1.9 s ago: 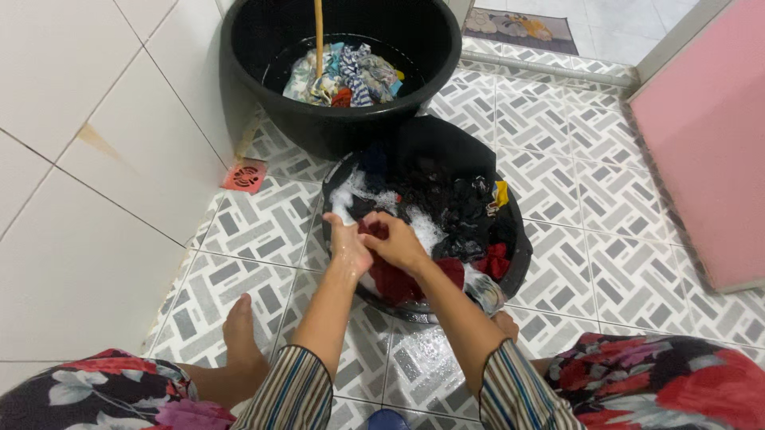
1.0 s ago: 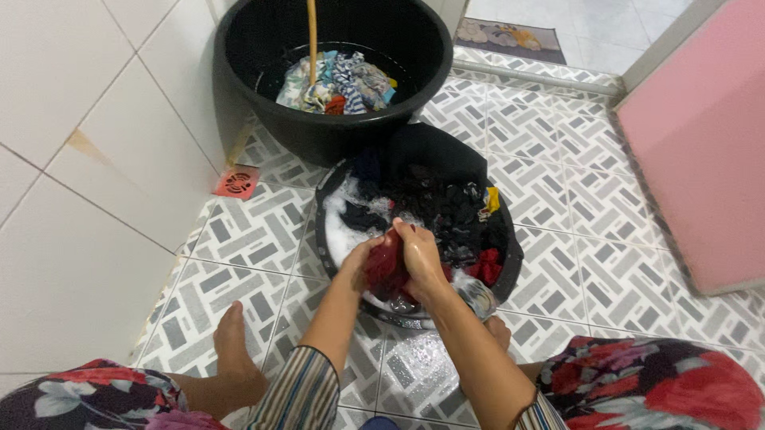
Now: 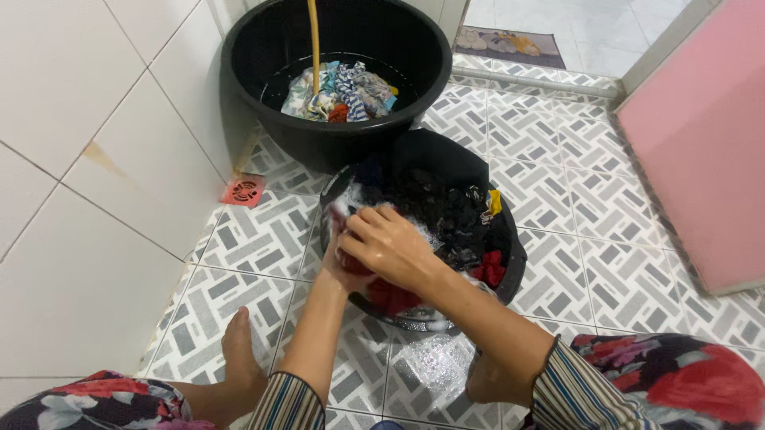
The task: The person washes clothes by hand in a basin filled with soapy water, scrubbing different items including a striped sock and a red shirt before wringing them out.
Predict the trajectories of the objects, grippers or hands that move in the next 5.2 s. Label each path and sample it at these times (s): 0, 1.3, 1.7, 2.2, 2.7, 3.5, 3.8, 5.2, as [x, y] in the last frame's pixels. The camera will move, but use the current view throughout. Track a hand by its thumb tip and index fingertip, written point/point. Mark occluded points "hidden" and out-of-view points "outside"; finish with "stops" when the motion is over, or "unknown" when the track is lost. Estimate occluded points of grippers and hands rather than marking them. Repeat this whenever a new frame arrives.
dark red garment: [373, 277] [382, 216] [371, 227] [366, 208] [374, 237] [385, 267] [418, 266] [360, 187]
left hand: [335, 219]/[374, 218] [360, 199]/[366, 207] [351, 202]/[370, 203] [381, 209]/[379, 207] [368, 211]/[372, 216] [407, 258]/[400, 261] [398, 228]/[423, 234] [308, 198]/[318, 211]
right hand: [358, 250]/[347, 237] [378, 262]/[378, 255] [372, 261]/[358, 239] [422, 212]/[407, 229] [393, 234]/[379, 241] [414, 219]/[397, 218] [446, 220]/[421, 199] [383, 159]/[389, 144]

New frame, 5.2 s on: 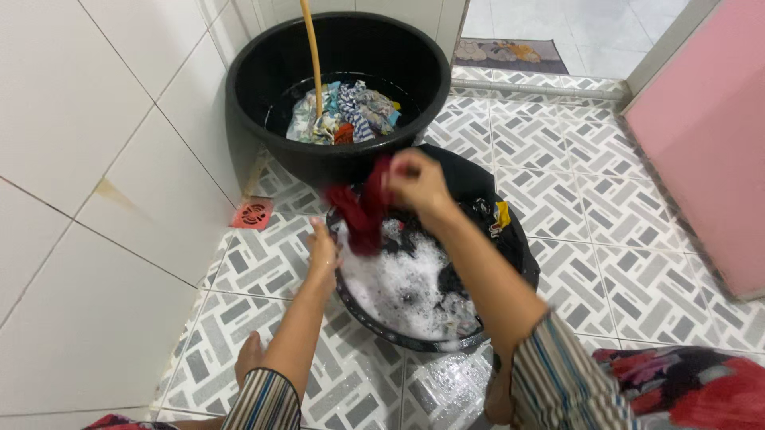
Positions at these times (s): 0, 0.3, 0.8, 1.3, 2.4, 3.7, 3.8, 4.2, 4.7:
dark red garment: [365, 209] [360, 118] [338, 134] stops
light patterned garment: [458, 315] [458, 315] [458, 315] [432, 291] [429, 257] [418, 295] [422, 295] [416, 299] [406, 268]
left hand: [317, 219]/[327, 231] [330, 213]/[338, 224] [367, 273]/[363, 285] [376, 291]/[365, 289] [386, 263]/[375, 241] [383, 249]/[367, 244] [390, 261]/[372, 250] [358, 250]/[359, 240] [379, 293]/[382, 276]
right hand: [386, 179]/[392, 163] [396, 114]/[409, 75] [417, 316]/[413, 305] [427, 302]/[440, 277] [438, 145]/[435, 154] [445, 242]/[443, 233] [441, 243]/[438, 236] [425, 255]/[419, 252] [423, 314]/[414, 266]

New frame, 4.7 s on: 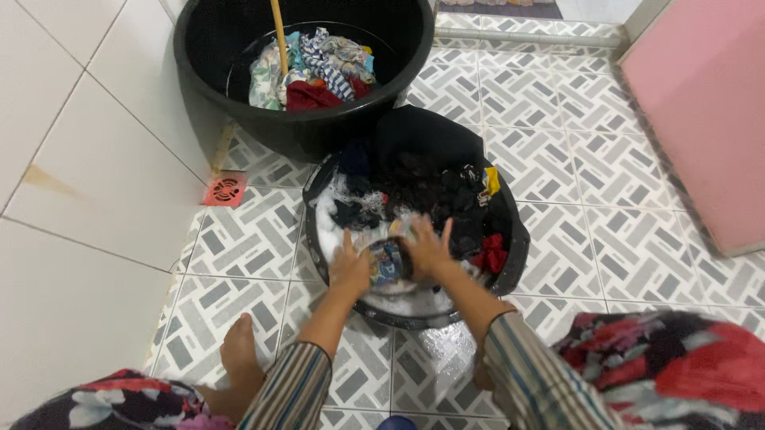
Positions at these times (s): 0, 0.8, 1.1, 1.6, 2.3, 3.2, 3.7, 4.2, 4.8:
light patterned garment: [388, 260] [386, 275] [386, 264] [393, 261] [388, 231] [386, 234] [386, 250] [379, 247] [385, 274]
left hand: [365, 268]/[368, 250] [375, 296]/[370, 282] [352, 266]/[349, 263] [374, 306]/[375, 300] [332, 199]/[346, 196] [370, 217]/[388, 225] [361, 239]/[380, 242] [366, 228]/[391, 240] [360, 216]/[380, 230]
right hand: [412, 287]/[402, 238] [393, 307]/[388, 281] [408, 276]/[399, 257] [403, 290]/[395, 270] [423, 206]/[423, 189] [370, 227]/[369, 214] [393, 236]/[383, 234] [370, 262]/[377, 252] [373, 230]/[389, 233]

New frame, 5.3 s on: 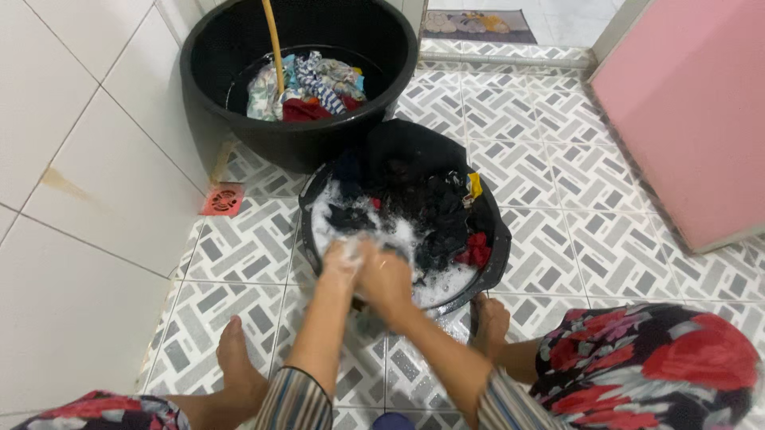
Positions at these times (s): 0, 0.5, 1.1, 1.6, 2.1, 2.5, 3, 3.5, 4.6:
light patterned garment: [362, 260] [380, 304] [373, 292] [375, 313] [381, 285] [370, 262] [380, 241] [375, 254] [361, 257]
left hand: [346, 223]/[364, 234] [332, 222]/[363, 238] [336, 228]/[346, 228] [353, 222]/[364, 234] [306, 219]/[317, 221] [301, 226]/[317, 226] [341, 255]/[340, 261] [354, 251]/[372, 268] [365, 225]/[373, 240]
right hand: [353, 265]/[365, 252] [351, 236]/[360, 230] [365, 238]/[366, 248] [352, 254]/[357, 257] [361, 258]/[373, 255] [373, 245]/[370, 218] [385, 282]/[367, 270] [388, 271]/[379, 258] [377, 245]/[376, 252]

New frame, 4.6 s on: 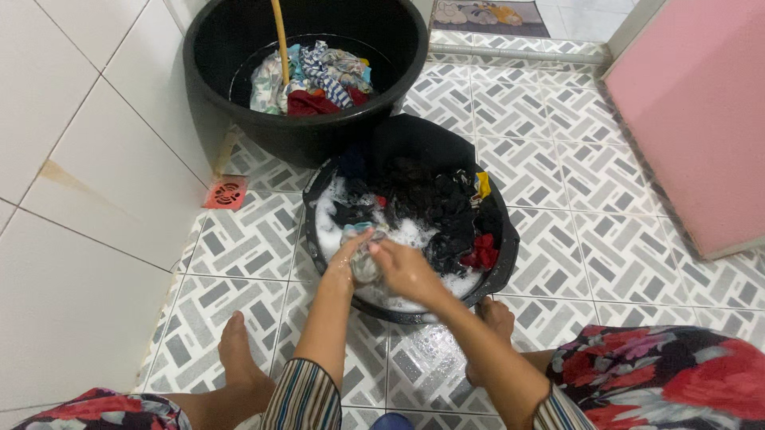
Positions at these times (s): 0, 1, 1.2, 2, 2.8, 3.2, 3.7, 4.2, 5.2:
light patterned garment: [365, 257] [380, 286] [368, 248] [334, 213] [386, 270] [367, 276] [371, 265] [371, 275] [286, 61]
left hand: [369, 224]/[377, 239] [341, 223]/[385, 248] [362, 227]/[382, 237] [361, 218]/[367, 213] [377, 237]/[399, 245] [381, 254]/[379, 261] [381, 234]/[395, 253] [392, 258]/[368, 248] [300, 220]/[320, 222]
right hand: [382, 246]/[380, 252] [361, 250]/[364, 237] [357, 254]/[365, 236] [384, 215]/[372, 224] [394, 205]/[378, 211] [364, 221]/[366, 217] [378, 186]/[371, 197] [377, 206]/[376, 224] [328, 153]/[326, 141]

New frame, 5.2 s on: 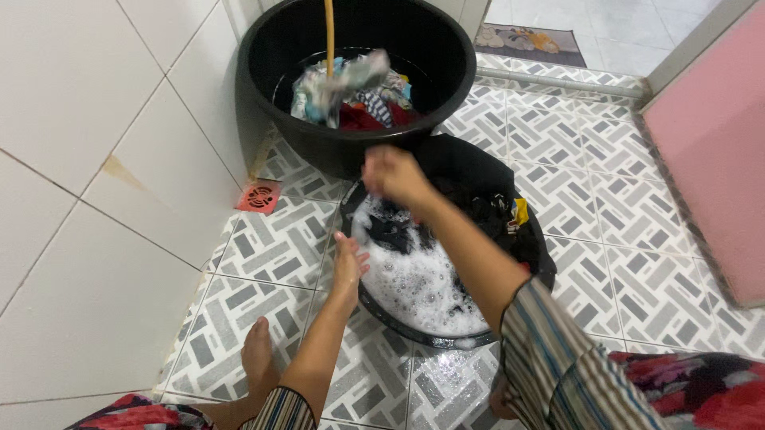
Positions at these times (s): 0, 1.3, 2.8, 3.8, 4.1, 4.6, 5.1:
light patterned garment: [343, 84] [357, 112] stops
black garment with white band: hidden [412, 278] [408, 269] [413, 285] [415, 274] [430, 272] [442, 274]
left hand: [336, 235]/[353, 238] [397, 253]/[395, 246] [381, 258]/[396, 265] [404, 296]/[405, 292] [422, 273]/[396, 251] [426, 267]/[410, 236] [439, 282]/[429, 246]
right hand: [371, 173]/[369, 160] [441, 227]/[435, 232] [407, 267]/[426, 252] [421, 293]/[420, 286] [434, 265]/[421, 264] [451, 260]/[437, 250] [473, 250]/[454, 249]

